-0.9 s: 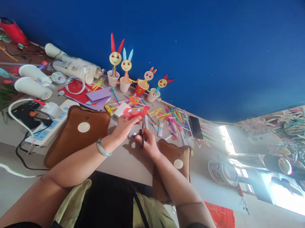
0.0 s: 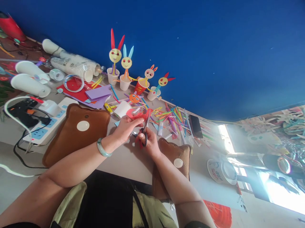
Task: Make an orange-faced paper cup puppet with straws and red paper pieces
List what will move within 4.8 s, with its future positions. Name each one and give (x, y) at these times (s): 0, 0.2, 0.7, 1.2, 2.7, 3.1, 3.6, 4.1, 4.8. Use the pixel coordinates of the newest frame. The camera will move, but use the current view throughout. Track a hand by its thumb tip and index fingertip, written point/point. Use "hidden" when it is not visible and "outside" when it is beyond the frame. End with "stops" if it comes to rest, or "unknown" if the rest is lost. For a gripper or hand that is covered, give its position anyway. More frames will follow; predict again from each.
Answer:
red paper piece: (140, 117) (140, 117) (141, 116) (141, 117) (139, 114) (139, 113) (139, 110) (140, 109) (136, 110)
left hand: (145, 118)/(143, 119) (145, 119)/(143, 119) (145, 118)/(143, 120) (145, 119)/(144, 119) (144, 119)/(143, 118) (142, 118)/(142, 119) (142, 116)/(141, 117) (140, 115)/(139, 116) (139, 113)/(137, 115)

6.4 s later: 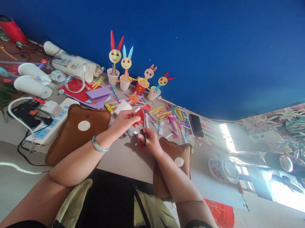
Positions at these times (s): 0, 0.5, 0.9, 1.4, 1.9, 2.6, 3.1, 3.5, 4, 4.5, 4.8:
red paper piece: (142, 112) (143, 112) (143, 112) (143, 113) (144, 113) (144, 115) (142, 116) (142, 115) (141, 114) (142, 115) (145, 119)

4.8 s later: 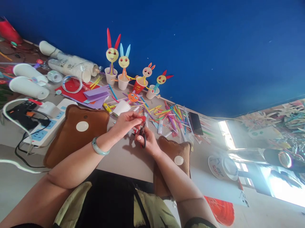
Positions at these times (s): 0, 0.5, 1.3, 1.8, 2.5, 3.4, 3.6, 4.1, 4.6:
black-handled scissors: (143, 130) (141, 135) (145, 139) (141, 131) stops
red paper piece: (143, 118) (143, 116) (146, 122) (140, 112) (141, 118) stops
left hand: (144, 120)/(141, 119) (143, 118)/(142, 119) (144, 123)/(141, 125) (138, 114)/(136, 116) (137, 119)/(137, 120) stops
right hand: (136, 136)/(139, 135) (143, 130)/(144, 131) (147, 125)/(151, 127) (133, 135)/(141, 136) (135, 135)/(141, 138) stops

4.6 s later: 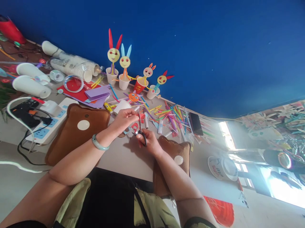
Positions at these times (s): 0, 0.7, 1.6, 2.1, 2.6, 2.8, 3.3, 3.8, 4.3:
black-handled scissors: (141, 129) (140, 129) (142, 136) (143, 137) (144, 138) (144, 137) (144, 138) (145, 129) (143, 129)
red paper piece: (139, 116) (137, 114) (131, 122) (135, 123) (140, 124) (142, 125) (143, 121) (143, 117) (142, 116)
left hand: (139, 117)/(136, 119) (137, 115)/(134, 117) (128, 127)/(125, 129) (112, 120)/(111, 120) (138, 121)/(132, 124) (145, 128)/(141, 130) (145, 122)/(142, 124) (145, 117)/(142, 117) (144, 115)/(141, 118)
right hand: (136, 134)/(141, 139) (135, 136)/(139, 139) (141, 129)/(147, 127) (140, 129)/(147, 128) (143, 128)/(149, 127) (145, 127)/(151, 127) (147, 126)/(149, 127) (138, 133)/(139, 135) (137, 134)/(140, 136)

